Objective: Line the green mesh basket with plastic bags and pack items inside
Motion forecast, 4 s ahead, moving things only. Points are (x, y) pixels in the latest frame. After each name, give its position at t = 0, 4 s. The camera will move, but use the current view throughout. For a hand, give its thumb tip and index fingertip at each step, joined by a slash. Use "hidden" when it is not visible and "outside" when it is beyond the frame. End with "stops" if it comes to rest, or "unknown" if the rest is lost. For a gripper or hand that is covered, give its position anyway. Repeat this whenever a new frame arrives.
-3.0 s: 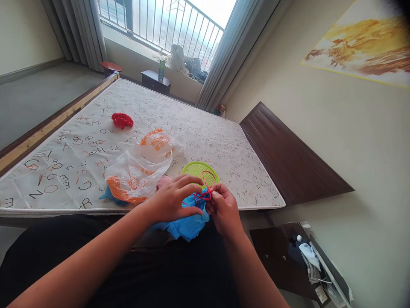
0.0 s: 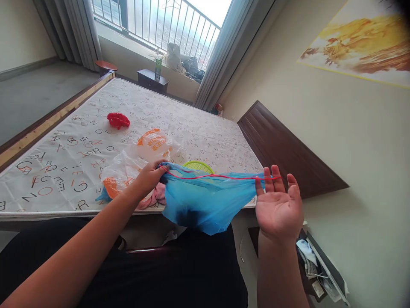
blue plastic bag with red drawstring: (208, 199) (68, 187)
left hand: (170, 167)/(170, 169) (113, 169)/(108, 165)
right hand: (292, 184)/(291, 176) (123, 148)/(125, 153)

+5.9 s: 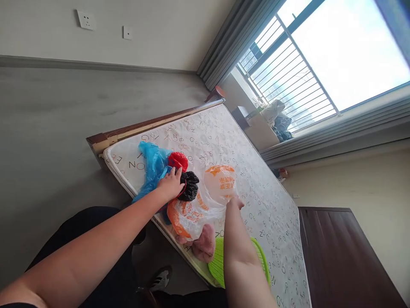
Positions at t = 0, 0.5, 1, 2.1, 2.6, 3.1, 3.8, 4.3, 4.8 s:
left hand: (183, 184)/(180, 168) (186, 189)/(185, 176) (190, 200)/(191, 185) (236, 214)/(232, 198) unknown

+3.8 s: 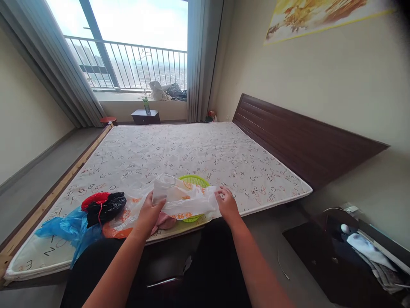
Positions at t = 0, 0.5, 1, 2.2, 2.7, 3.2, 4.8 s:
left hand: (167, 198)/(160, 189) (169, 203)/(166, 194) (160, 201)/(153, 188) (180, 210)/(181, 210) (174, 214)/(175, 203) (185, 212)/(192, 203) (170, 204)/(168, 203)
right hand: (215, 192)/(214, 193) (198, 201)/(192, 189) (218, 181)/(217, 182) unknown

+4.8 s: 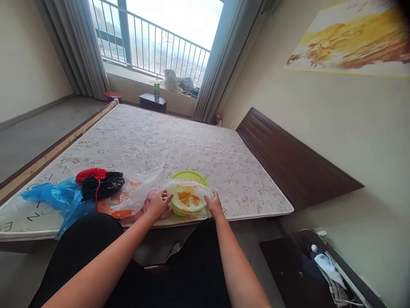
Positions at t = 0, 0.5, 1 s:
white plastic bag with orange print: (188, 196) (180, 204) (181, 206)
green mesh basket: (189, 193) (189, 193) (181, 207)
right hand: (206, 195)/(209, 192) (204, 201)/(205, 204) (205, 200)/(205, 193)

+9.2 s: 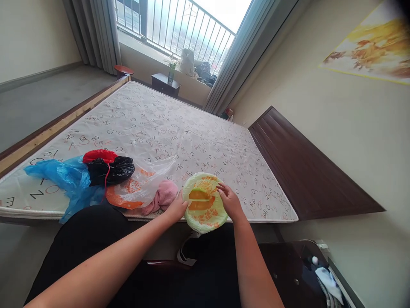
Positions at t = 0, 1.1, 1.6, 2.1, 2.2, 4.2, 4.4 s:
white plastic bag with orange print: (204, 202) (228, 183) (207, 190) (192, 192) (191, 191) (192, 193) (195, 194)
green mesh basket: (204, 204) (228, 185) (207, 191) (192, 193) (191, 192) (193, 195) (196, 195)
pink cloth: (164, 196) (167, 191) (157, 179) (161, 178) stops
left hand: (186, 202)/(189, 190) (177, 202)/(177, 196) (166, 191)/(163, 188) (177, 187)/(175, 178) (189, 197)/(189, 190) (197, 222)/(201, 220) (195, 222)/(198, 223)
right hand: (220, 191)/(218, 185) (238, 202)/(240, 198) (226, 198)/(226, 194) (206, 195)/(207, 192) (206, 195)/(207, 192) unknown

